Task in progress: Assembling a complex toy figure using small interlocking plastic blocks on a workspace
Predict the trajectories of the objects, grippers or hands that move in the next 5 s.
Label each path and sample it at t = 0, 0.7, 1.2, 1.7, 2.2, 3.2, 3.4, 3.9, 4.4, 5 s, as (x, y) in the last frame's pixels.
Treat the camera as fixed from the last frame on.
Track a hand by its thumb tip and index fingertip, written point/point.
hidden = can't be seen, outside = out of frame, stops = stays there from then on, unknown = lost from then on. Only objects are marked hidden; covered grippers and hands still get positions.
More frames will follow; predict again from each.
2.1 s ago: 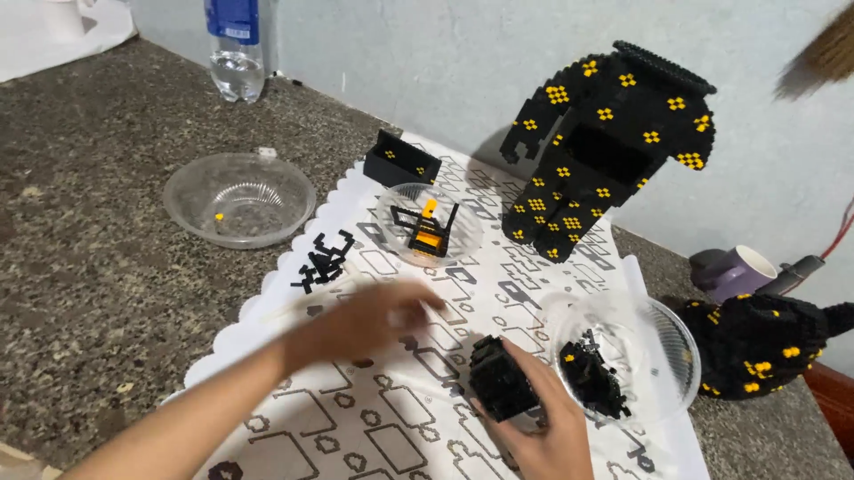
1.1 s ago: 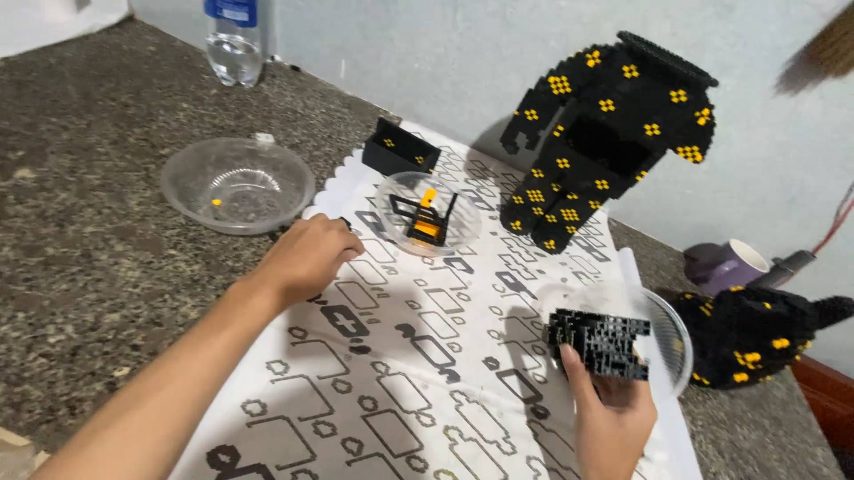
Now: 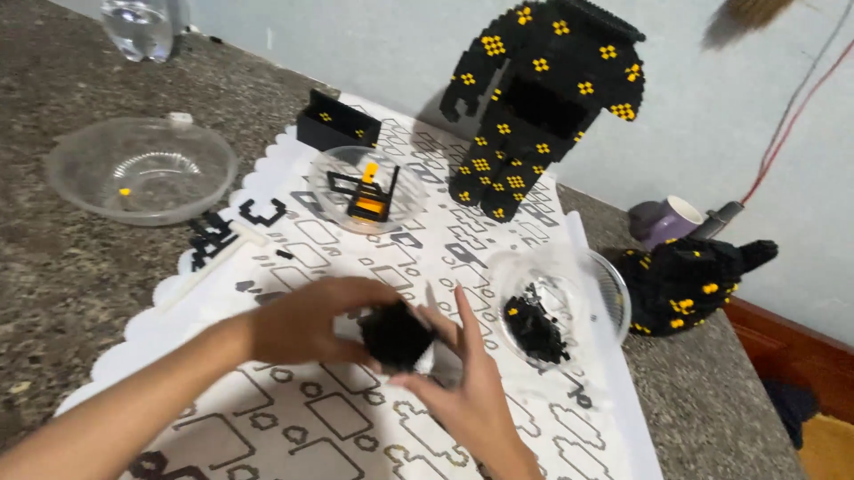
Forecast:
black block sub-assembly with yellow dots: (396, 336) (306, 187) (291, 171) (285, 171) (311, 191) (434, 348) stops
left hand: (380, 362)/(405, 312) (318, 218)/(316, 172) (307, 209)/(294, 155) (296, 191)/(294, 156) (326, 231)/(318, 183) (419, 383)/(428, 339) (419, 382)/(431, 328) (407, 374)/(421, 316) (414, 383)/(416, 329) (368, 322)/(391, 283)
right hand: (392, 384)/(462, 288) (472, 330)/(483, 311) (467, 331)/(479, 313) (640, 329)/(670, 311) (625, 337)/(611, 339) (421, 387)/(449, 304) (418, 384)/(441, 311) (411, 380)/(435, 310) (416, 380)/(432, 311) (448, 352)/(439, 327)

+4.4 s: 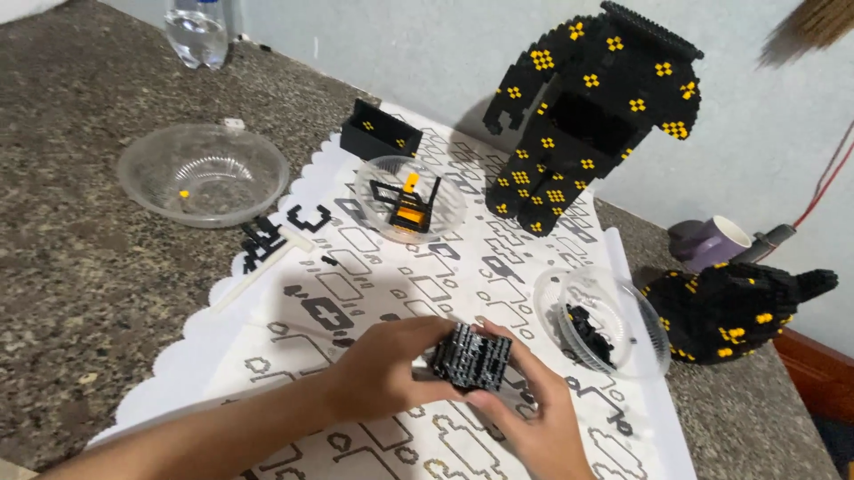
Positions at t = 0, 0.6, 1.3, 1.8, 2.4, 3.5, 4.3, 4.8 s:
left hand: (462, 394)/(464, 341) (415, 330)/(438, 293) (331, 259)/(340, 264) (330, 256)/(341, 256) (330, 221)/(338, 216) (331, 228)/(343, 232) (306, 230)/(347, 230) (326, 230)/(350, 235)
right hand: (466, 392)/(479, 323) (496, 366)/(485, 339) (494, 368)/(481, 344) (495, 368)/(482, 335) (496, 364)/(482, 335) (478, 385)/(476, 343) (479, 383)/(477, 342) (474, 395)/(473, 345)

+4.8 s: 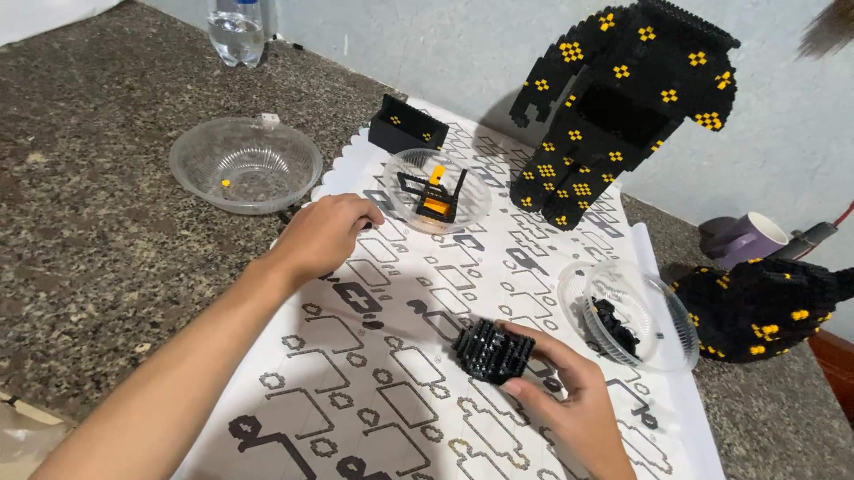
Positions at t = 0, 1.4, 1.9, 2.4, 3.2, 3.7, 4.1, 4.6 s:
left hand: (358, 220)/(380, 225) (356, 231)/(380, 221) (357, 229)/(379, 222) (332, 230)/(380, 225) (334, 236)/(384, 236) (359, 243)/(378, 235) (368, 241)/(377, 235) (365, 239)/(378, 235)

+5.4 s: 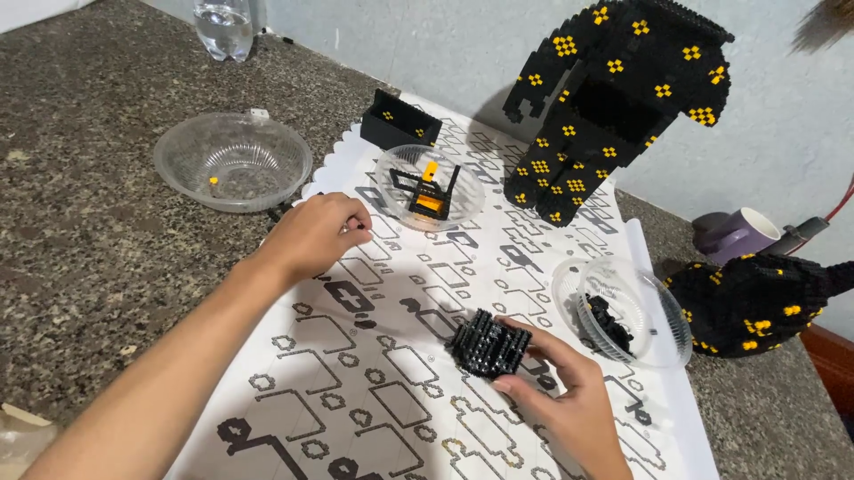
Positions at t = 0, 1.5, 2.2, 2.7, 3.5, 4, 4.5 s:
black block sub-assembly with yellow dots: (490, 345) (494, 341) (493, 342) (493, 342) (491, 345) (485, 349) (503, 315)
left hand: (368, 234)/(365, 237) (320, 224)/(369, 216) (372, 233)/(369, 226) (357, 226)/(359, 207) (346, 210)/(361, 204) (354, 219)/(369, 216) (461, 368)/(488, 307)

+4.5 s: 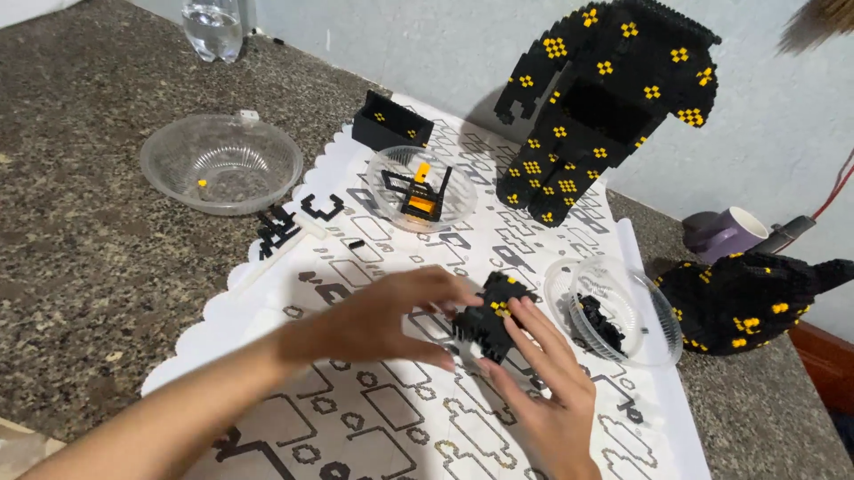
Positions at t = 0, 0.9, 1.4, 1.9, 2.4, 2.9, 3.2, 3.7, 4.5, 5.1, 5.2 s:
left hand: (453, 368)/(479, 308) (470, 345)/(489, 323) (468, 344)/(482, 318) (478, 349)/(485, 316) (466, 351)/(481, 304) (459, 345)/(464, 316) (454, 336)/(459, 317) (465, 329)/(469, 315) (468, 331)/(481, 287) (468, 332)/(478, 309) (468, 332)/(480, 293)
right hand: (480, 364)/(506, 315) (503, 356)/(546, 310) (503, 356)/(540, 355) (504, 353)/(538, 348) (497, 346)/(518, 359) (493, 354)/(512, 362) (490, 354)/(508, 362) (497, 348)/(537, 327) (502, 353)/(541, 299) (494, 358)/(530, 301) (495, 359)/(527, 301)

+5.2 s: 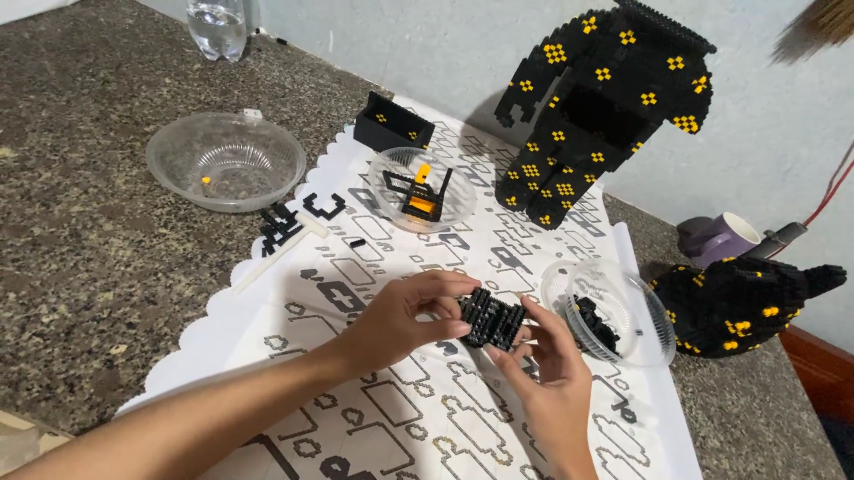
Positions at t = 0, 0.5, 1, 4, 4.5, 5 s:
black block sub-assembly with yellow dots: (491, 320) (494, 321) (496, 322) (535, 299) (520, 311) (516, 318)
left hand: (466, 327)/(478, 290) (468, 331)/(475, 277) (473, 375)/(462, 288) (488, 407)/(485, 399) (520, 338)/(517, 294) (509, 329)/(502, 304)
right hand: (491, 354)/(524, 298) (496, 352)/(527, 299) (494, 355)/(526, 302) (532, 322)/(570, 287) (520, 332)/(549, 287) (517, 344)/(546, 296)

